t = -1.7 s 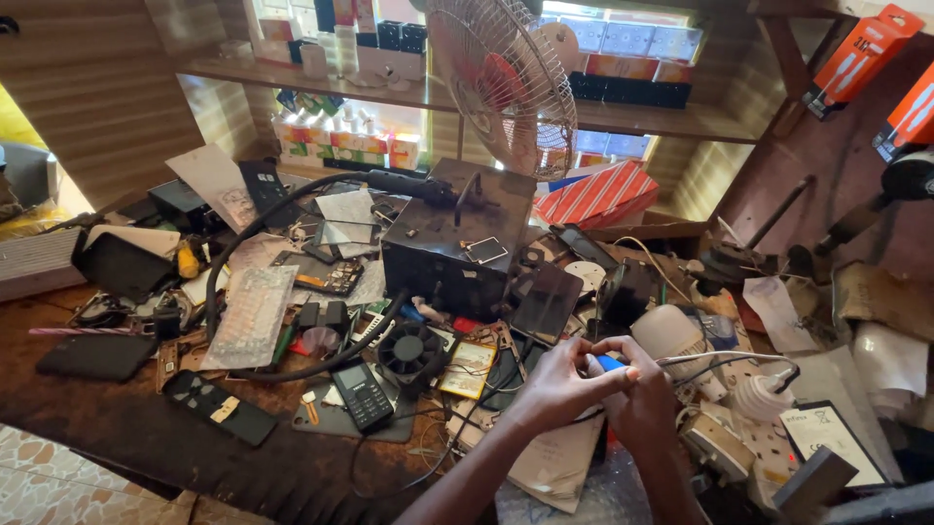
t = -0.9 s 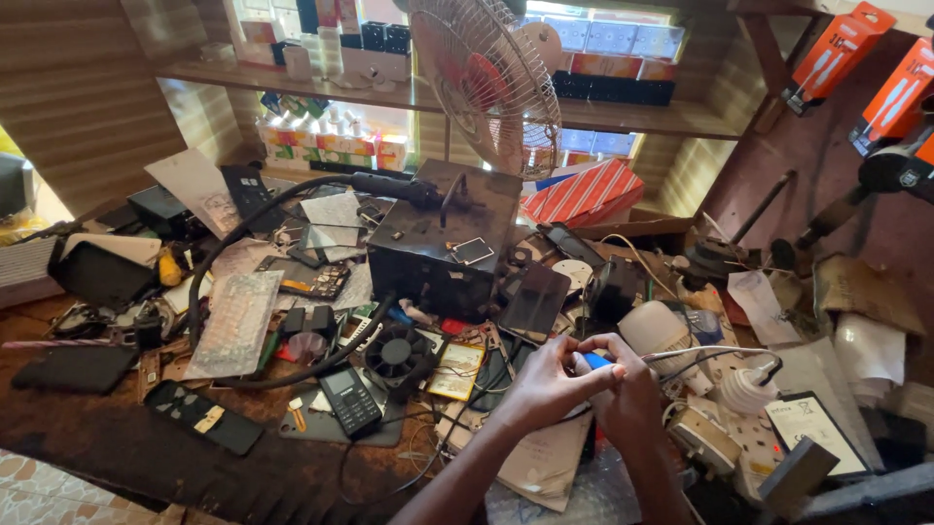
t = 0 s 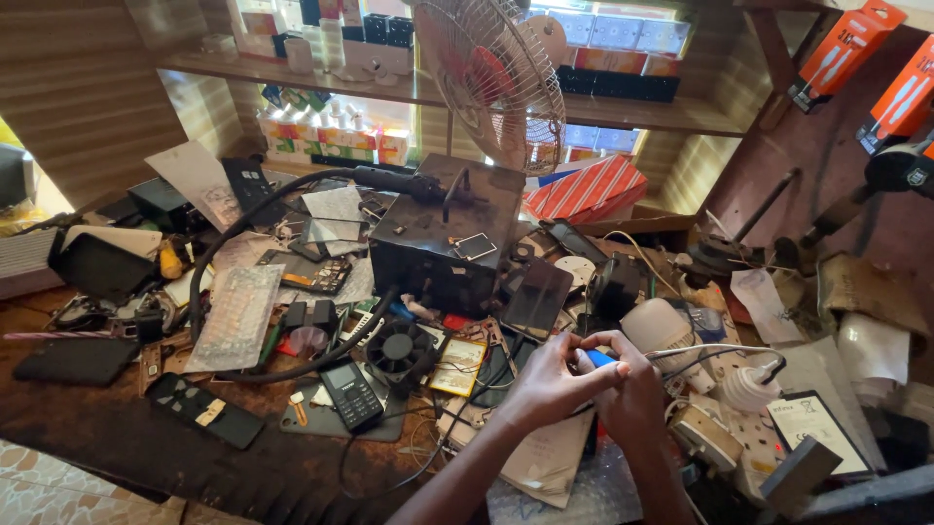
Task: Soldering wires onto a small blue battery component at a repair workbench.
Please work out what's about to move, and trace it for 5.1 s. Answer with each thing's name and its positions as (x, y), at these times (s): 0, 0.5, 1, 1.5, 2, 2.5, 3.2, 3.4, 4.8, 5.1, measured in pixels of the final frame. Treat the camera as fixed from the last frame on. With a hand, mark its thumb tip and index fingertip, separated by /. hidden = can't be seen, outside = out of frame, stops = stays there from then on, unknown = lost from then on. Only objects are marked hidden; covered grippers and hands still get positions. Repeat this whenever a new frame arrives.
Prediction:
right hand: (581, 356)/(583, 354) (581, 357)/(582, 353) (581, 354)/(583, 350) (580, 356)/(585, 345) (586, 369)/(587, 346) (591, 371)/(587, 343) (584, 362)/(578, 337) (579, 366)/(571, 339) (579, 353)/(584, 338) (586, 356)/(587, 340)

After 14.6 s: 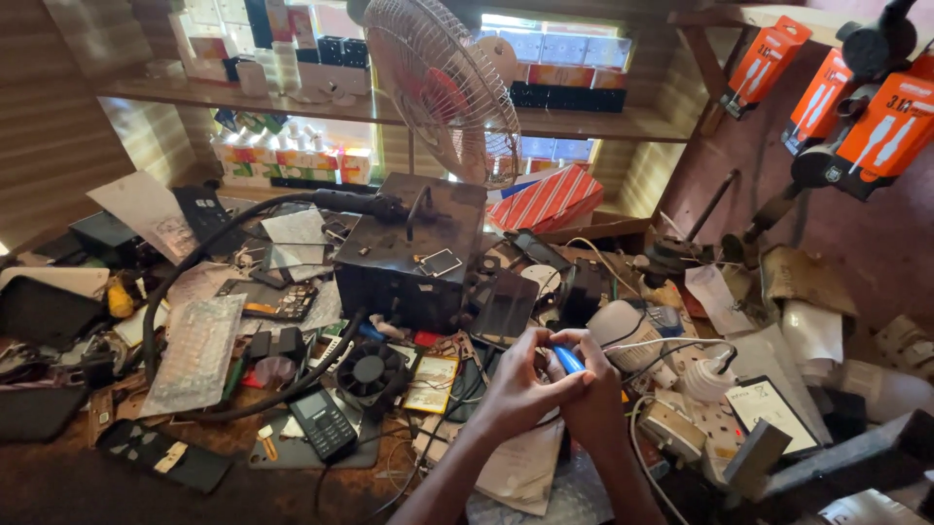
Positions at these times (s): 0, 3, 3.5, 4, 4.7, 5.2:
small blue cylindrical battery: (568, 360) hidden (580, 365) stops

